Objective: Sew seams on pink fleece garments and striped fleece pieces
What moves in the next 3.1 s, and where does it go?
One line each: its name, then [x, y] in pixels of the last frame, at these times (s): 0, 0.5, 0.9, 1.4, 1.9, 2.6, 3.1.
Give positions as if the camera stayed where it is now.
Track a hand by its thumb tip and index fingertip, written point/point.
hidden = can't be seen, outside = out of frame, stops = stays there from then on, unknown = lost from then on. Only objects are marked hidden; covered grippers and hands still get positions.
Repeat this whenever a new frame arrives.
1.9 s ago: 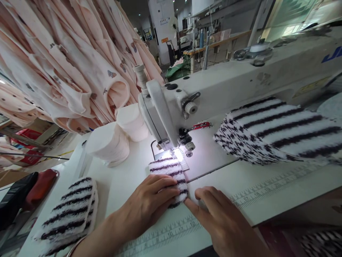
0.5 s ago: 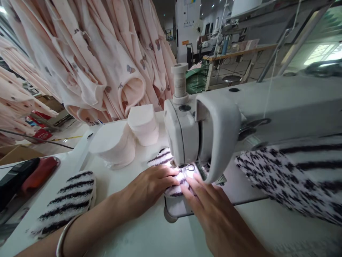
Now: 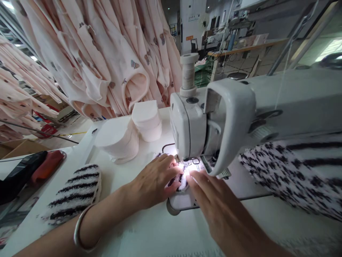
black-and-white striped fleece piece with white lining: [170, 175] [172, 179] [170, 184] [181, 184] [179, 181] [171, 165] [166, 156]
left hand: [177, 179]/[182, 174] [174, 181]/[175, 182] [167, 188]/[181, 186] [183, 197]/[187, 187] [185, 208]/[192, 204] [184, 188]/[192, 183] [175, 174]/[175, 176]
right hand: [208, 196]/[186, 177] [212, 199]/[188, 181] [208, 208]/[183, 184] [222, 193]/[193, 179] [235, 230]/[199, 198] [213, 199]/[191, 181] [217, 210]/[192, 186]

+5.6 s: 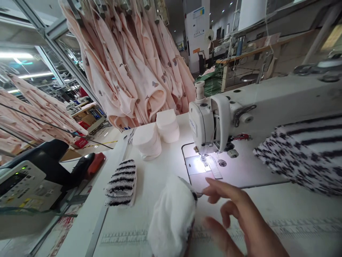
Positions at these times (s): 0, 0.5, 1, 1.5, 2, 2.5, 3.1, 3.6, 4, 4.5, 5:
black-and-white striped fleece piece with white lining: hidden [196, 194] [199, 182] [196, 171] [194, 168] [195, 169] [196, 169] [196, 169] [197, 169] [199, 168] [195, 163]

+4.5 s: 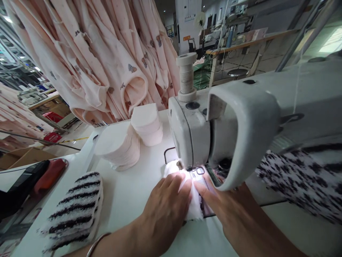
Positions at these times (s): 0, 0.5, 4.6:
black-and-white striped fleece piece with white lining: [183, 189] [177, 180] outside
left hand: [186, 196]/[193, 184] [186, 188]/[189, 180] outside/[134, 251]
right hand: [213, 199]/[193, 187] [218, 204]/[195, 182] outside

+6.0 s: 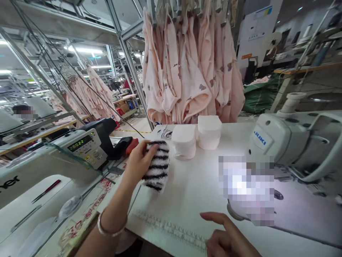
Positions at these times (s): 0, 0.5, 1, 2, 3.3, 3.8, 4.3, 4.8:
black-and-white striped fleece piece with white lining: [157, 163] [165, 153] stops
stack of white fleece lining pieces: [184, 141] [184, 141] [189, 154] [191, 151] stops
white fleece lining piece: hidden hidden [188, 145] [190, 150] [264, 216] [268, 214] [252, 186] hidden
black-and-white striped fleece piece: hidden hidden hidden hidden hidden hidden [270, 234] [255, 218]
left hand: [159, 149]/[159, 148] [170, 127]/[168, 127] [191, 145]/[183, 139] [177, 133]/[180, 129] [249, 208]/[259, 211] [274, 229]/[287, 219] [288, 221]/[283, 212] [243, 193]/[243, 185]

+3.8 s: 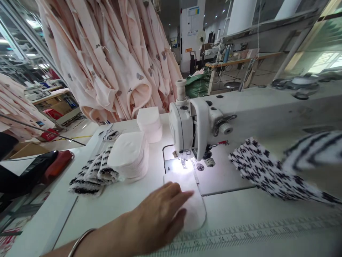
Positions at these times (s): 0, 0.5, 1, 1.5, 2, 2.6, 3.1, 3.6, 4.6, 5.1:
white fleece lining piece: [185, 200] [171, 180] hidden hidden hidden hidden hidden hidden hidden hidden
black-and-white striped fleece piece: hidden [185, 218] [181, 204] [180, 216] [177, 210] [177, 202] [185, 200] [181, 189] stops
left hand: [187, 213]/[198, 197] [190, 207]/[191, 196] [171, 186]/[173, 177] [172, 194]/[175, 181] [170, 182]/[168, 185] [169, 179]/[167, 182] [174, 191]/[181, 179] [177, 186]/[187, 174] [175, 195]/[177, 200] [178, 197]/[181, 199]

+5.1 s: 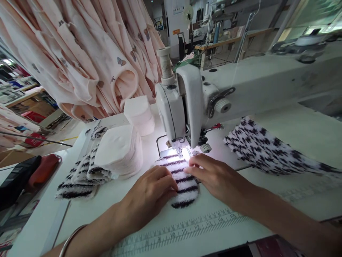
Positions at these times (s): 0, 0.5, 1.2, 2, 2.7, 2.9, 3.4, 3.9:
black-and-white striped fleece piece: [179, 180] [176, 177] [166, 156] [163, 161] [168, 170] [171, 169] [174, 166] [172, 167]
left hand: [175, 189]/[179, 191] [174, 192]/[188, 190] [168, 169]/[178, 163] [165, 166]/[174, 165] [166, 175]/[174, 168] [171, 177]/[175, 170] [176, 178]/[182, 172] [174, 184]/[182, 184]
right hand: [203, 173]/[187, 177] [199, 211]/[186, 194] [195, 179]/[177, 168] [195, 186]/[176, 168] [197, 184]/[177, 166] [200, 173]/[179, 161] [207, 182]/[181, 168] [218, 192]/[187, 170]

